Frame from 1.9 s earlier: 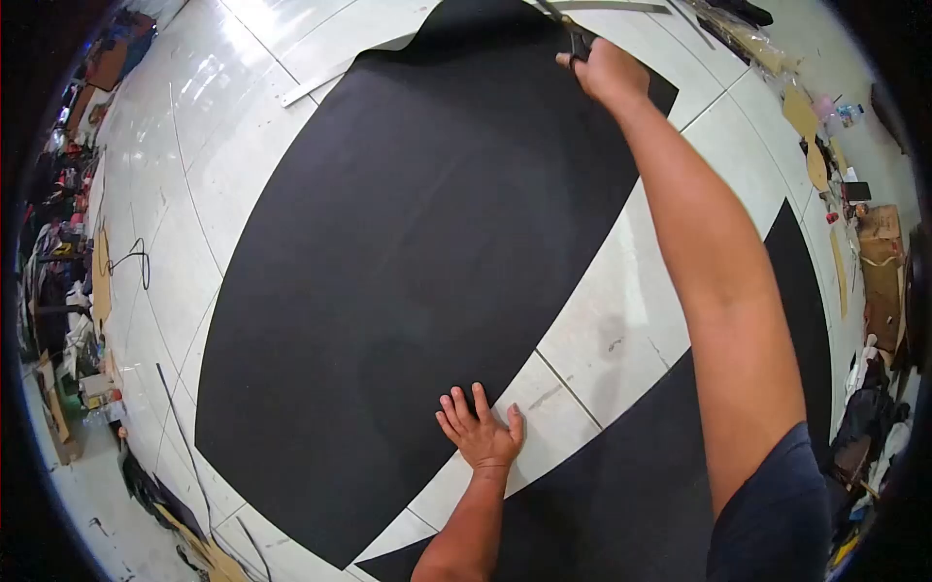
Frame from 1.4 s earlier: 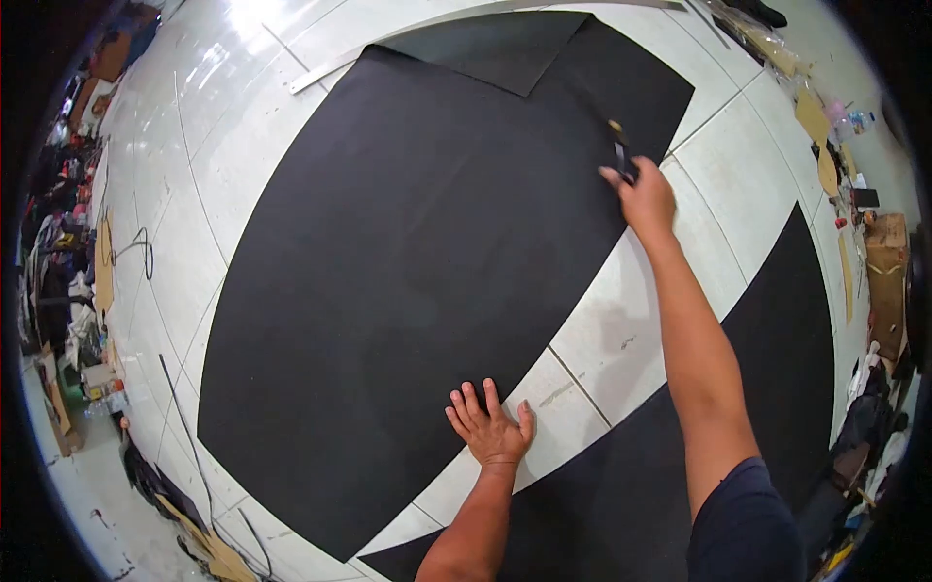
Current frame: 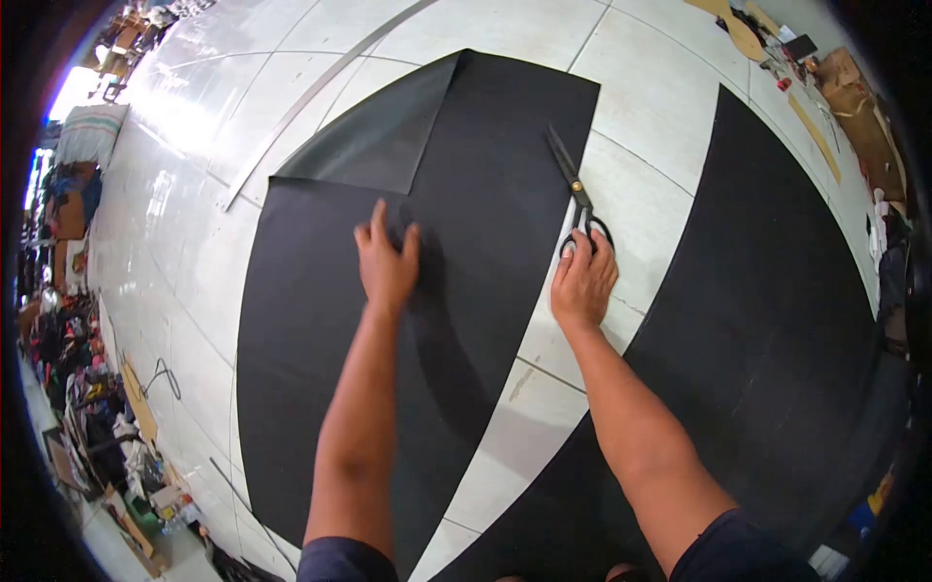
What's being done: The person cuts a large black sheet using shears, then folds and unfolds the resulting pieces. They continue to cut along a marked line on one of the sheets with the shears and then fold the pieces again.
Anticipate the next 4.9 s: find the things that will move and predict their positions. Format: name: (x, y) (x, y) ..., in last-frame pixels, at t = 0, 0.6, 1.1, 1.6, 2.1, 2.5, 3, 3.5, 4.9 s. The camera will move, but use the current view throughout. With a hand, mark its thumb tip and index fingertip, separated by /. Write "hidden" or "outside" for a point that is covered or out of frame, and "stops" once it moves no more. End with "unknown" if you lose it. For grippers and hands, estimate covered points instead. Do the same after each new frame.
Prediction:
black-handled shears: (578, 191) (578, 190) (578, 206) (616, 473) outside outside stops
plain black cut panel: (415, 306) (405, 294) (363, 310) stops
black panel with marked line: (728, 364) (728, 364) (728, 364) (728, 364) (728, 364) (728, 364) (614, 529) outside (471, 554)
left hand: (413, 226)/(386, 206) (359, 162)/(333, 130) (496, 483)/(455, 472) (502, 486)/(455, 475) (421, 579)/(408, 572) outside outside outside outside
right hand: (570, 253)/(581, 232) (569, 254)/(580, 231) (570, 257)/(577, 242) (615, 504)/(633, 483) outside outside outside outside outside

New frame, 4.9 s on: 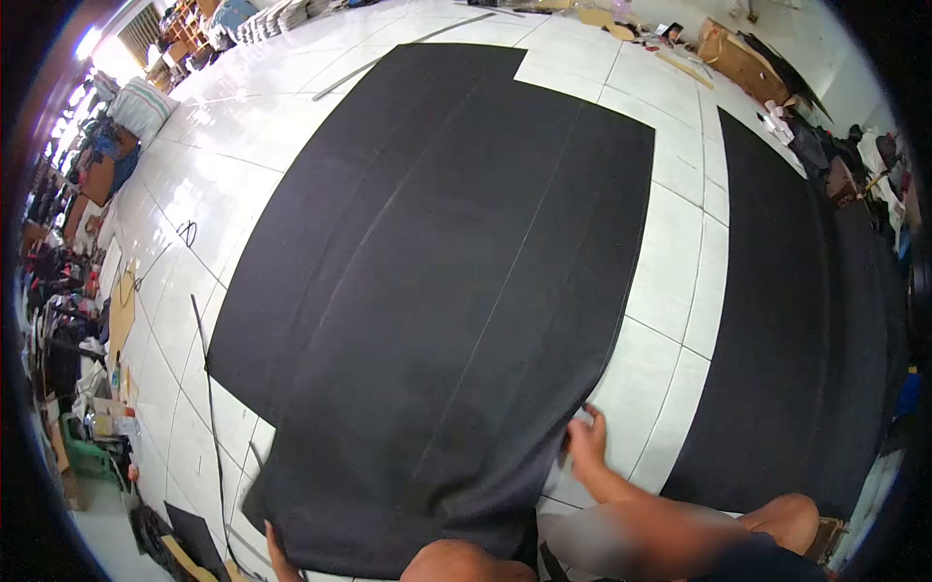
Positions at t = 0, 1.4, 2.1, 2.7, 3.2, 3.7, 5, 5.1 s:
black panel with marked line: (473, 298) (368, 237) (363, 234) (355, 253) (345, 237) (370, 217) (397, 200) (397, 200)
large black sheet: (794, 327) (794, 327) (794, 327) (794, 327) (794, 327) (794, 327) (809, 342) (814, 344)
left hand: (269, 523)/(284, 515) (294, 432)/(296, 433) (287, 430)/(290, 429) (320, 461)/(306, 462) (294, 415)/(279, 422) (294, 411)/(278, 423) (752, 296)/(751, 285) (758, 259)/(757, 247)
right hand: (571, 416)/(577, 410) (437, 333)/(451, 312) (423, 311)/(431, 297) (430, 317)/(443, 292) (450, 326)/(452, 311) (734, 467)/(738, 450) (812, 460)/(827, 447) (830, 467)/(842, 455)

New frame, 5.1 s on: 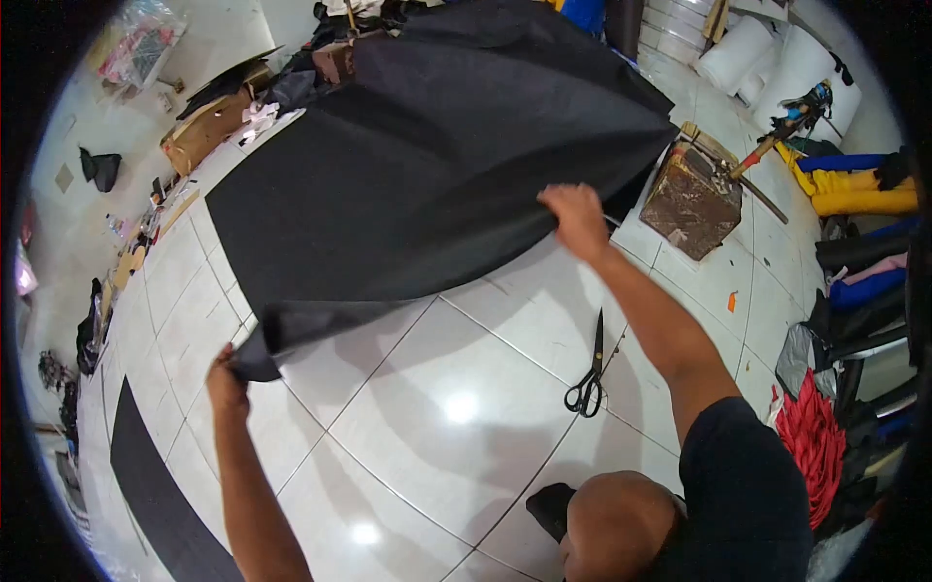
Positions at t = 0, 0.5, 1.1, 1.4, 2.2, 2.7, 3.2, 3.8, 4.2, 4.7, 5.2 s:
black panel with marked line: (157, 495) (157, 495) (157, 495) (157, 495) (157, 495) (157, 495) (157, 495) (157, 495) (157, 495) (157, 495) outside
large black sheet: (444, 167) (375, 216) (289, 359) (293, 360) (289, 390) (264, 418) (265, 425) (326, 390) (352, 380) (350, 378) (233, 494)
left hand: (234, 358)/(232, 341) (192, 504)/(195, 491) (273, 543)/(273, 553) (269, 541)/(270, 543) (273, 576)/(275, 579) outside outside outside outside outside outside
right hand: (554, 219)/(542, 197) (442, 315)/(429, 303) (495, 375)/(474, 364) (474, 374)/(452, 367) (509, 391)/(490, 374) (531, 394)/(507, 372) (516, 414)/(503, 391) (508, 419)/(498, 390) (523, 408)/(515, 380) (523, 403)/(524, 374) (525, 404)/(524, 376)

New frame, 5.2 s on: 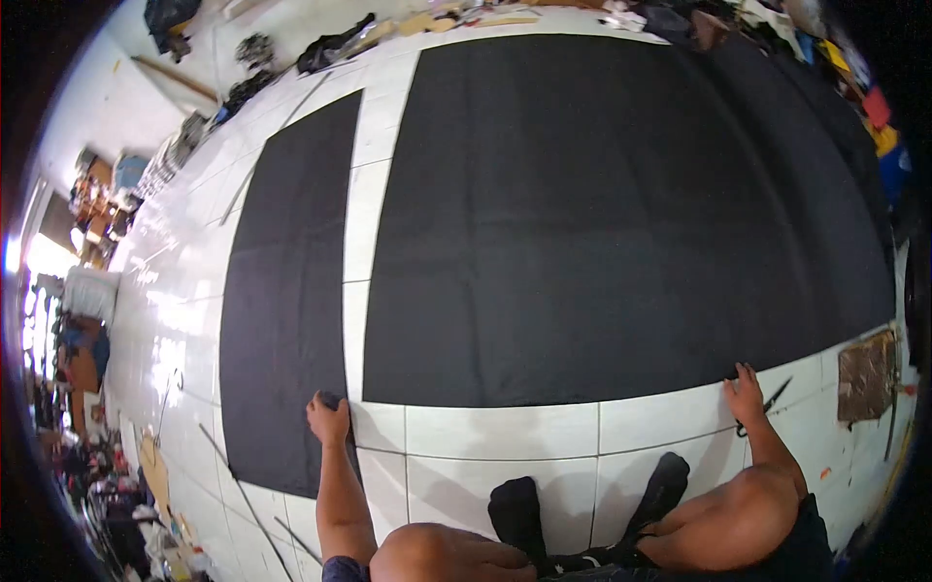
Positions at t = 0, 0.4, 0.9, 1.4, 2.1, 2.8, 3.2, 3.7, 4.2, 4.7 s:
black panel with marked line: (287, 284) (281, 294) (283, 293) (294, 292) (381, 324) (429, 308) (470, 262) (479, 247) (492, 251) (500, 244)
large black sheet: (619, 218) (610, 215) (702, 199) stops
left hand: (340, 402)/(318, 395) (347, 403)/(326, 394) (312, 394)/(311, 397) (349, 356)/(341, 345) (409, 511)/(421, 523) (320, 405)/(306, 398) (341, 284)/(322, 287) (348, 373)/(337, 358) (349, 370)/(327, 366) (338, 355)/(332, 356)
right hand: (728, 383)/(741, 365) (730, 381)/(741, 362) (729, 380)/(741, 362) (719, 339)/(729, 319) (507, 392)/(528, 372) (528, 415)/(535, 410) (573, 221)/(590, 229) (584, 346)/(607, 331) (610, 324)/(625, 306) (615, 332)/(633, 315)

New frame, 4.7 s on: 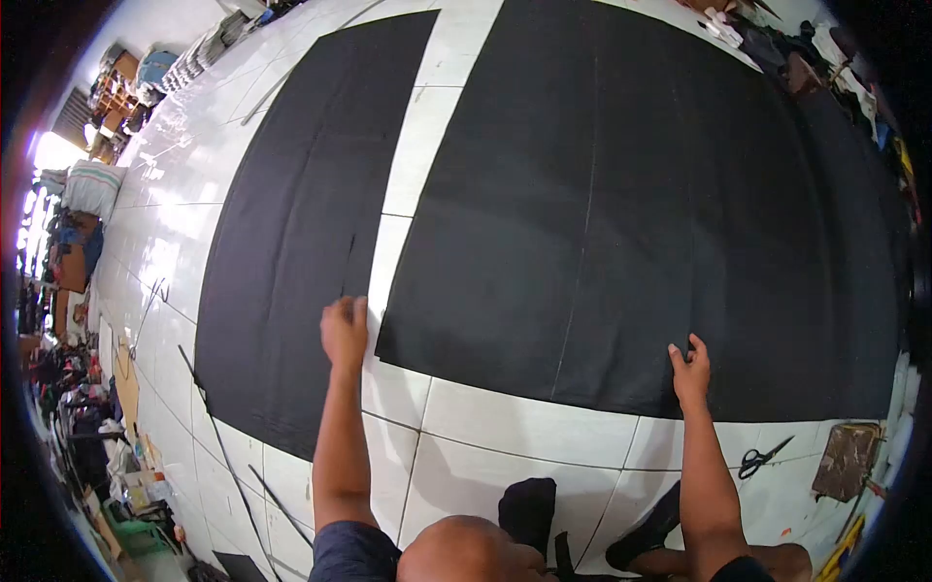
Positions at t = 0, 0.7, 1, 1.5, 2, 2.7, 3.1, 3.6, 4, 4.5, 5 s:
black panel with marked line: (582, 218) (580, 227) (587, 223) (562, 234) (558, 231) (564, 228) (578, 198) (581, 197) (580, 196) (556, 224) (554, 226)
left hand: (362, 302)/(352, 300) (394, 364)/(378, 342) (393, 359)/(372, 347) (394, 352)/(374, 350) (384, 348)/(384, 346) (387, 351)/(383, 339) stops
right hand: (674, 349)/(692, 335) (678, 340)/(692, 336) (679, 341)/(692, 339) (670, 344)/(689, 336) (676, 351)/(688, 354) (677, 355)/(689, 360) (683, 339)/(692, 345) (683, 342)/(689, 350) (681, 342)/(692, 347) (672, 393)/(685, 395) (673, 394)/(685, 396)

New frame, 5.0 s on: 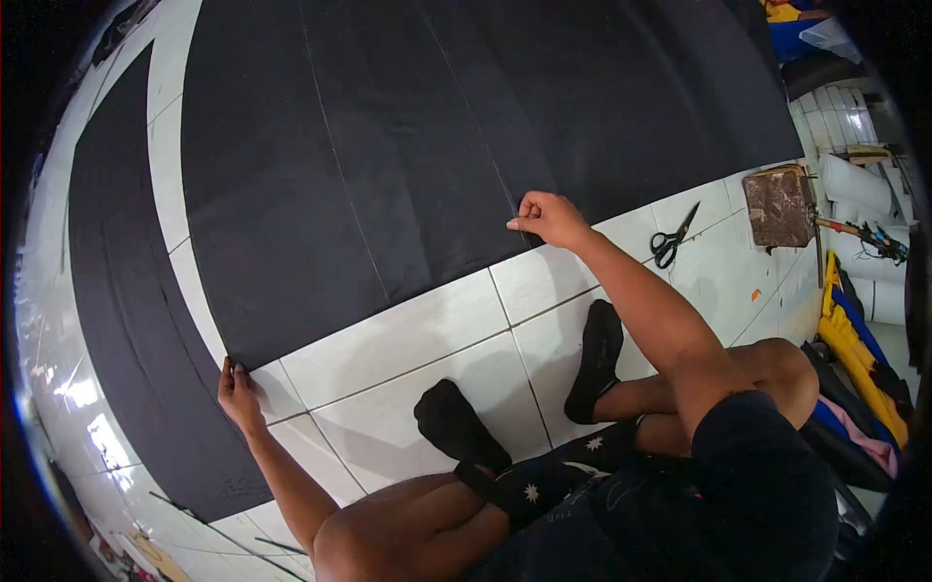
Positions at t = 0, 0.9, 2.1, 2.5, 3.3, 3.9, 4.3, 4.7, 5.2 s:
black panel with marked line: (332, 145) (341, 156) (326, 105) (329, 109) (322, 101) stops
left hand: (237, 366)/(230, 355) (236, 365)/(230, 356) (227, 362)/(220, 358) (229, 363)/(222, 358) (222, 350)/(214, 355) (515, 269)/(508, 239) (512, 273)/(506, 250) (512, 268)/(508, 241) (521, 257)/(522, 235)
right hand: (510, 226)/(528, 221) (524, 256)/(518, 248) (514, 260)/(508, 244) (515, 260)/(508, 244) (585, 118)/(581, 101) (444, 117)/(441, 117) (538, 152)/(535, 150) (661, 262)/(670, 263) (663, 241)/(667, 253)

